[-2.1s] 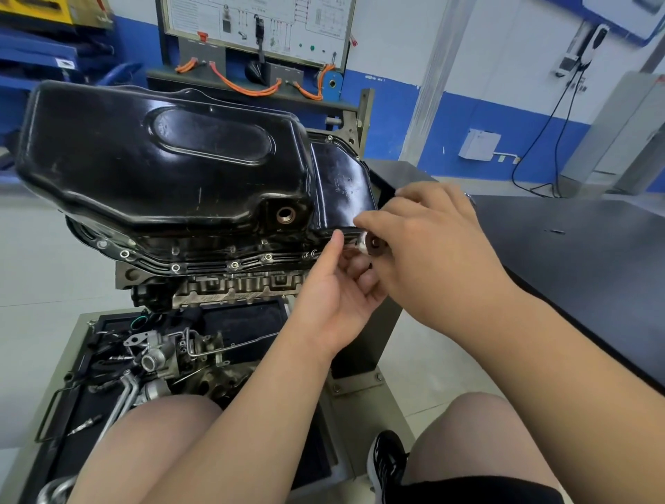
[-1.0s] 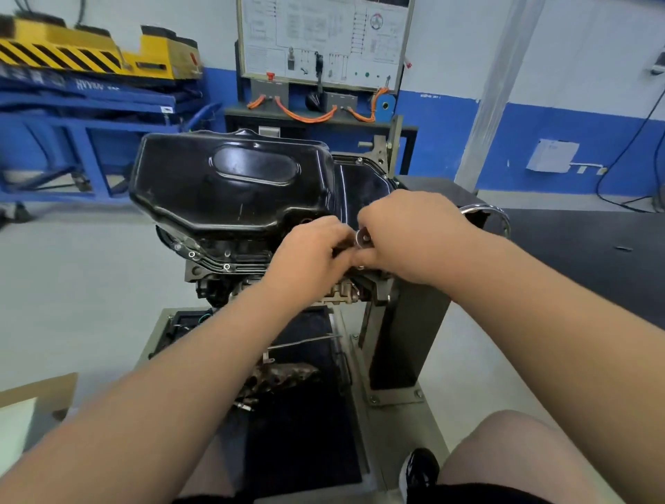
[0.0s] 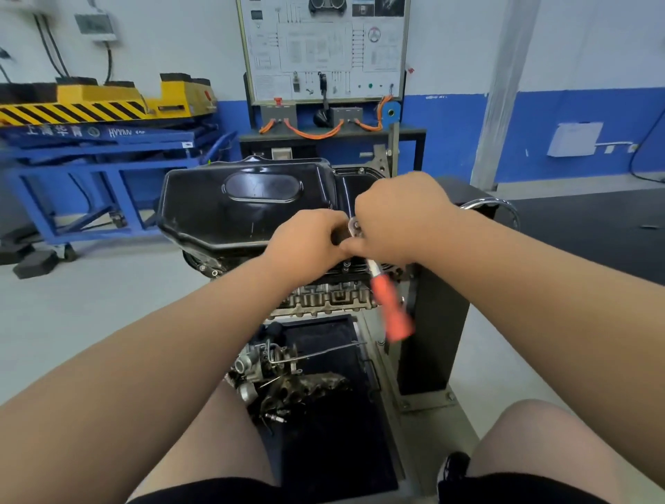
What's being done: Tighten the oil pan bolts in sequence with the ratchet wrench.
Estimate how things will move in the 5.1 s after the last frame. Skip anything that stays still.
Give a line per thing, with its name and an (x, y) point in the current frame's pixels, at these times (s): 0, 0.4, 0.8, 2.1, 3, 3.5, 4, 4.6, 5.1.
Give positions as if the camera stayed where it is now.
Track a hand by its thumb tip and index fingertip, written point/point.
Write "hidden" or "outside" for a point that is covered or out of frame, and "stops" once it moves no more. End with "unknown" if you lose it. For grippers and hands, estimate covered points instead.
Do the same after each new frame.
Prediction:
ratchet wrench with red handle: (378, 276) (356, 227) (364, 272) (403, 268) (351, 283) (348, 283) (361, 287) (359, 235) (366, 239)
left hand: (352, 241)/(343, 241) (365, 234)/(359, 243) (354, 231)/(351, 231) (363, 236)/(349, 244) (357, 241)/(352, 254) (358, 242)/(351, 256) (351, 244)/(346, 259) (360, 243)/(346, 255) (367, 252)/(350, 247)
right hand: (337, 233)/(379, 228) (350, 229)/(364, 221) (334, 227)/(381, 230) (356, 232)/(388, 229) (338, 232)/(384, 239) (339, 231)/(388, 238) (343, 233)/(384, 240) (354, 236)/(378, 235) (359, 238)/(386, 238)

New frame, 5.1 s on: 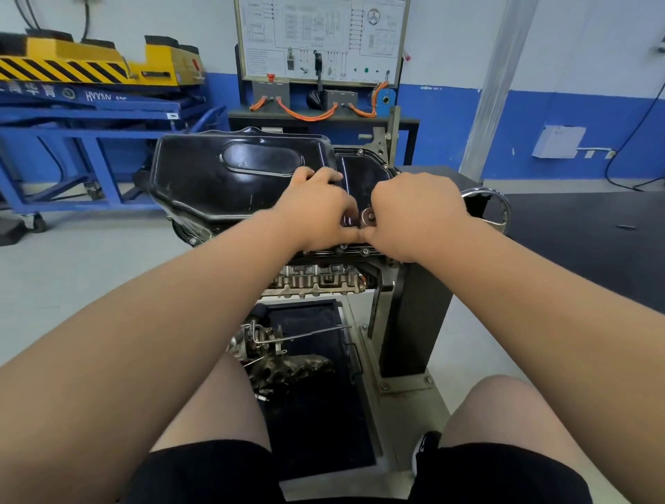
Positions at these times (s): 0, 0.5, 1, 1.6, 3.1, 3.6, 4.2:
ratchet wrench with red handle: (369, 217) (367, 210) (362, 217) (367, 218) (326, 210) (357, 262) (325, 204)
left hand: (367, 231)/(348, 226) (329, 222)/(339, 173) (329, 222)/(339, 172) (329, 222)/(339, 174) (329, 232)/(334, 178) (332, 234)/(336, 178) (328, 221)/(321, 224)
right hand: (361, 215)/(390, 216) (363, 208)/(374, 199) (353, 217)/(372, 215) (355, 222)/(378, 212) (316, 208)/(330, 198) (309, 204)/(342, 207) (326, 212)/(325, 197)

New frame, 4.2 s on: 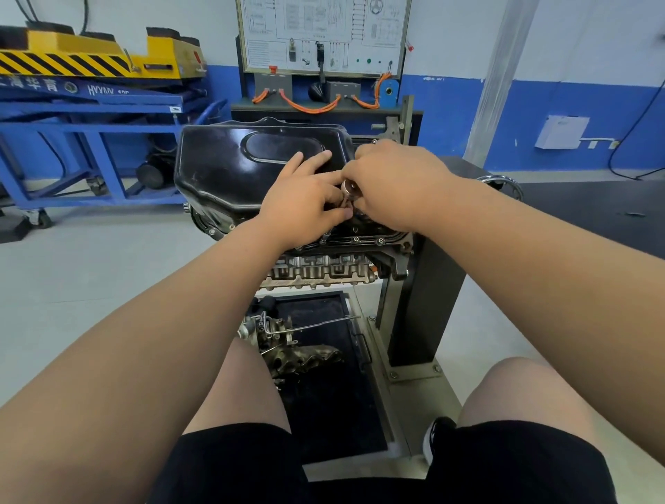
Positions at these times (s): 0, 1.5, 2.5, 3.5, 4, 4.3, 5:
ratchet wrench with red handle: (347, 191) (352, 193) (379, 237) (359, 241) (338, 242) (344, 191) (348, 257)
left hand: (349, 208)/(342, 212) (347, 211)/(341, 202) (344, 205)/(340, 210) (340, 200)/(353, 196) (334, 198)/(345, 202) (343, 205)/(337, 208) (341, 211)/(341, 208)
right hand: (350, 198)/(348, 184) (348, 200)/(364, 193) (336, 192)/(369, 190) (331, 192)/(364, 192) (327, 188)/(365, 191) (342, 192)/(360, 193) (329, 203)/(367, 209)

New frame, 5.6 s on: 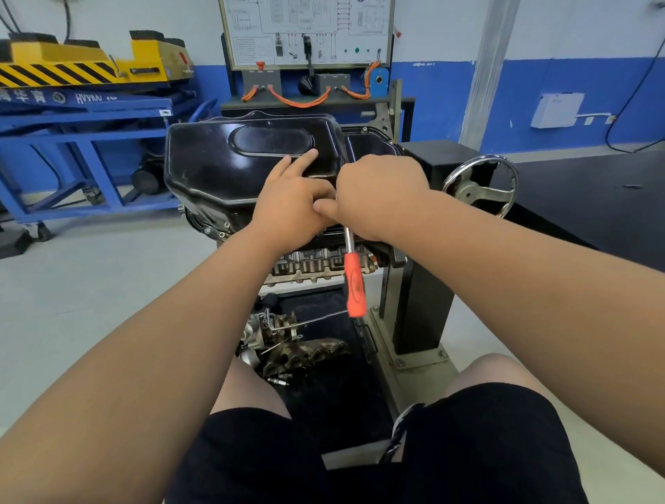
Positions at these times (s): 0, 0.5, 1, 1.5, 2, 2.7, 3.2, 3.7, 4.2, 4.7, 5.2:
ratchet wrench with red handle: (351, 255) (336, 251) (322, 185) (331, 185) (336, 182) (313, 237) (310, 245) (325, 251) (308, 243) (315, 188) (319, 186)
left hand: (335, 208)/(335, 204) (328, 207)/(334, 217) (325, 201)/(330, 207) (337, 201)/(338, 205) (341, 203)/(332, 203) (319, 196)/(327, 204) (323, 200)/(330, 203) (319, 206)/(324, 213) (312, 198)/(323, 175) (325, 193)/(328, 164) (335, 186)/(320, 178)
right hand: (319, 194)/(355, 195) (319, 199)/(358, 194) (320, 183)/(341, 184) (334, 185)/(346, 183) (330, 182)/(357, 180) (309, 182)/(352, 194) (308, 185)/(352, 201) (310, 188)/(350, 196) (300, 178)/(342, 203) (314, 200)/(312, 153) (299, 186)/(295, 137)

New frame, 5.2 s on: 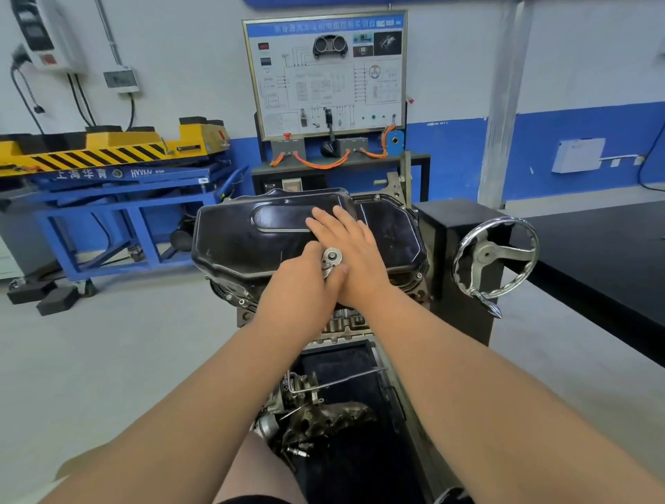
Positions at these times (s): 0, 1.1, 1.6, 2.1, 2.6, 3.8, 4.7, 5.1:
ratchet wrench with red handle: (329, 262) hidden (304, 229) (347, 251) (344, 260) (336, 250) stops
left hand: (344, 263)/(331, 254) (338, 248)/(339, 224) (329, 253)/(337, 254) (343, 249)/(342, 245) (341, 264)/(340, 257) (335, 262)/(344, 256) (333, 262)/(337, 258) (334, 260)/(336, 261)
right hand: (313, 258)/(309, 214) (317, 262)/(318, 216) (319, 256)/(317, 205) (322, 253)/(325, 203) stops

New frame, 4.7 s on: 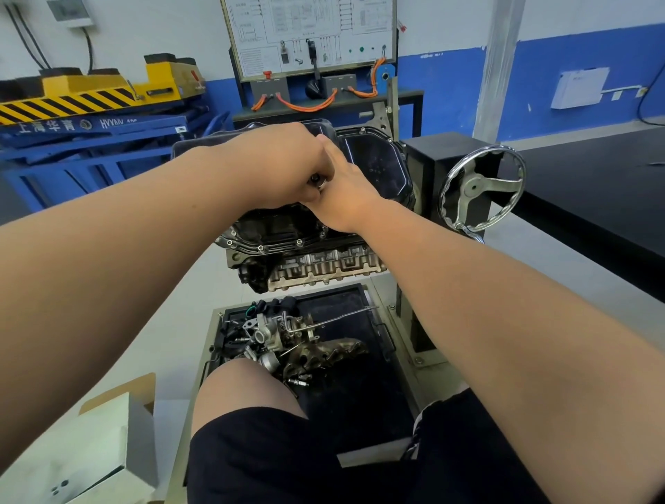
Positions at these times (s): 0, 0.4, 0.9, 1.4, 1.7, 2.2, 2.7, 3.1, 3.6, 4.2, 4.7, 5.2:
ratchet wrench with red handle: (316, 181) (320, 184) (320, 194) (346, 246) (267, 165) (267, 160) (248, 175) (322, 252) (227, 192) (243, 168) (281, 145) (253, 170)
left hand: (315, 191)/(320, 187) (317, 189)/(319, 191) (321, 196)/(319, 195) (332, 193)/(316, 171) (309, 199)/(329, 192) (309, 194)/(330, 178) (311, 195)/(339, 167) (335, 199)/(308, 180) (323, 195)/(328, 174) (322, 194)/(326, 178) (316, 197)/(336, 179) (309, 195)/(333, 173)
right hand: (299, 187)/(309, 133) (296, 189)/(309, 132) (293, 203)/(302, 141) (306, 208)/(296, 152) (301, 204)/(298, 151) (304, 202)/(299, 154) (306, 201)/(300, 154) (311, 211)/(301, 153) (307, 201)/(305, 151) (305, 202)/(308, 147) (304, 203)/(307, 150) (298, 202)/(306, 151)

